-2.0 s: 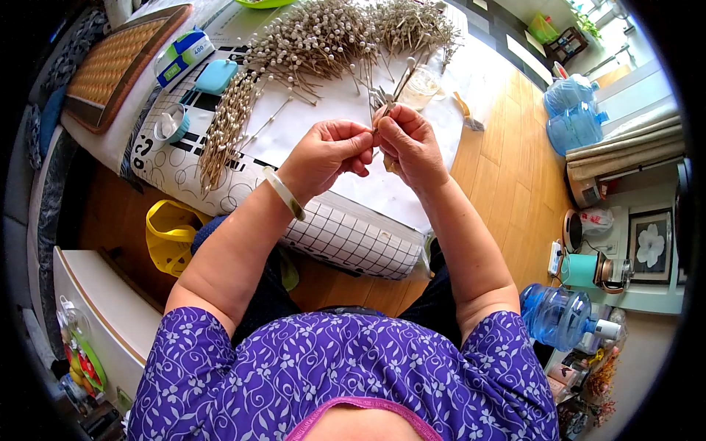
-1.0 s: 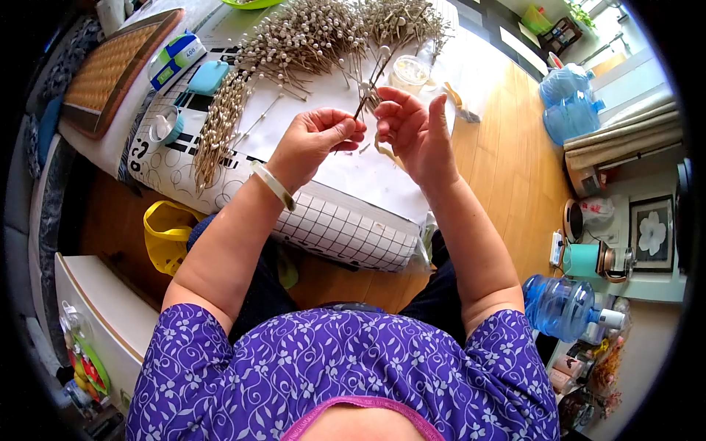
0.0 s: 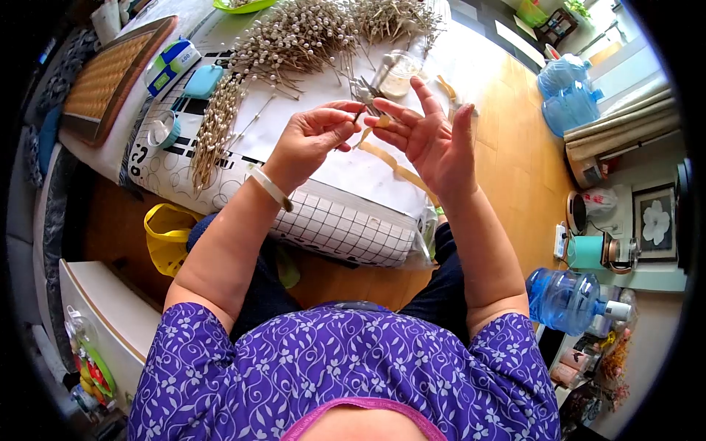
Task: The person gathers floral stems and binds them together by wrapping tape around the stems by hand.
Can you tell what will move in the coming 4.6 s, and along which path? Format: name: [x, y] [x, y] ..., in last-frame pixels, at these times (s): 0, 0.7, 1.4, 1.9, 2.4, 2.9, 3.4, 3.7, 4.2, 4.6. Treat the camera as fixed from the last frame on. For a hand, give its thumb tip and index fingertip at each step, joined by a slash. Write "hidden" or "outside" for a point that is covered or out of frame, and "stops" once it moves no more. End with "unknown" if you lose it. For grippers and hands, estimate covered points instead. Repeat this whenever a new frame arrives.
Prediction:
bunch of white-budded stems: [377, 82] [351, 71] [389, 75] [387, 74] [398, 75] [392, 80] [385, 80] stops
strip of tan floral tape: [392, 163] [382, 159] [374, 155] [372, 154] [373, 150] [374, 151] [380, 158] stops
left hand: [352, 126]/[360, 126] [334, 112]/[345, 114] [342, 123]/[347, 123] [340, 122]/[344, 121] [341, 122]/[348, 112] [342, 121]/[346, 113] [345, 129]/[345, 129] [343, 124]/[342, 124] [345, 124]/[352, 135] [353, 128]/[355, 134]
right hand: [482, 105]/[415, 80] [355, 131]/[349, 105] [352, 113]/[350, 117] [353, 113]/[350, 117] [363, 106]/[357, 113] [357, 112]/[352, 115] [353, 114]/[352, 120] [355, 116]/[355, 122] stops

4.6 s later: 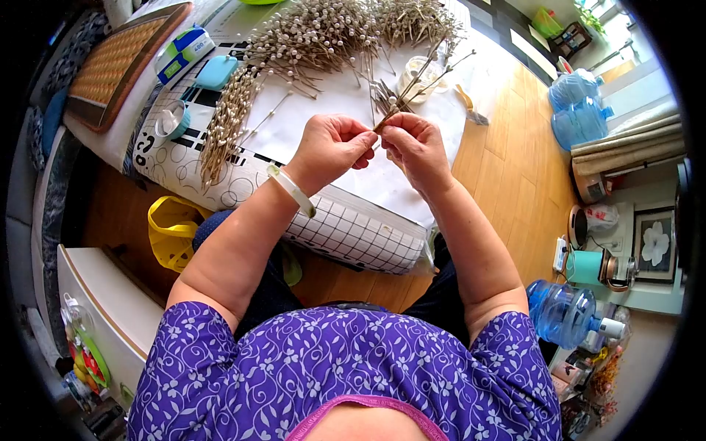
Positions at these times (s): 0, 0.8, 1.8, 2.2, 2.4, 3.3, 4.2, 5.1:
bunch of white-budded stems: [413, 89] [409, 84] [393, 86] [399, 85] [374, 87] [364, 93] stops
strip of tan floral tape: [400, 166] [396, 162] [406, 172] [400, 166] [413, 182] [418, 190] [404, 186] [385, 159]
left hand: [376, 136]/[376, 141] [372, 131]/[375, 145] [372, 133]/[372, 140] [378, 137]/[373, 142] [377, 136]/[378, 127] [374, 133]/[371, 135] stops
right hand: [383, 126]/[381, 133] [380, 123]/[379, 131] [383, 124]/[378, 130] [382, 126]/[380, 131] [377, 135]/[374, 137] [360, 148]/[365, 150] [366, 147]/[367, 151] [368, 148]/[368, 152]

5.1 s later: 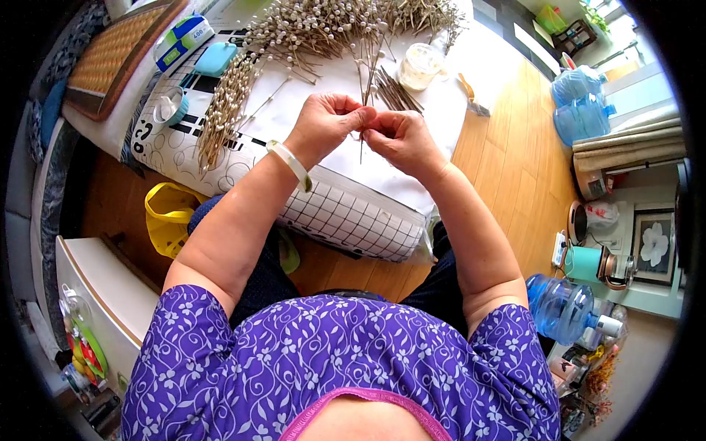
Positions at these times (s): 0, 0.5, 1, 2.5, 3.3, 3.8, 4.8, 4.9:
bunch of white-budded stems: [365, 73] [363, 63] [411, 74] [348, 79] [384, 124] [408, 196] [417, 200] [408, 195]
strip of tan floral tape: [384, 144] [373, 129] [393, 169] [318, 200] hidden hidden hidden hidden
left hand: [370, 112]/[370, 116] [362, 105]/[366, 109] [375, 124]/[377, 130] [322, 149]/[329, 151] [342, 192]/[347, 195] [351, 236]/[353, 238] stops
right hand: [367, 132]/[367, 136] [372, 136]/[374, 144] [379, 108]/[378, 115] [294, 36]/[296, 41] [257, 108]/[252, 105] [301, 95]/[290, 93] [248, 117]/[257, 114] [234, 133]/[252, 127]

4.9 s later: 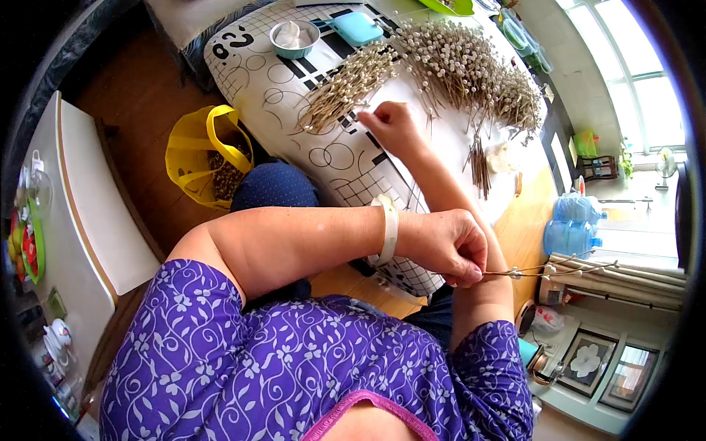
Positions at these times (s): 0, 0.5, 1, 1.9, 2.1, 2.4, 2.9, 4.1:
bunch of white-budded stems: [532, 272] [538, 269] [534, 278] [528, 297] [526, 299] [526, 300] [531, 300] [509, 170]
thin white-budded stem: [424, 170] [424, 170] [424, 170] [424, 170] [424, 170] [424, 170] [430, 152] [545, 171]
thin white-budded stem: [430, 172] [430, 172] [430, 172] [430, 172] [430, 172] [430, 172] [440, 155] [555, 185]
thin white-budded stem: hidden [390, 108] [413, 112] [445, 154] [441, 151] [442, 149] [441, 151] [529, 173]
left hand: [478, 281]/[474, 280] [478, 279]/[474, 277] [478, 281]/[471, 281] [473, 300]/[468, 299] [473, 301]/[467, 300] [472, 302]/[468, 301] [472, 300]/[467, 298] [477, 204]/[480, 204]
right hand: [365, 118]/[379, 123] [397, 122]/[403, 131] [433, 133]/[433, 128] [444, 188]/[446, 180] [437, 189]/[441, 181] [431, 187]/[439, 184] [426, 195]/[429, 198] [496, 201]/[494, 209]

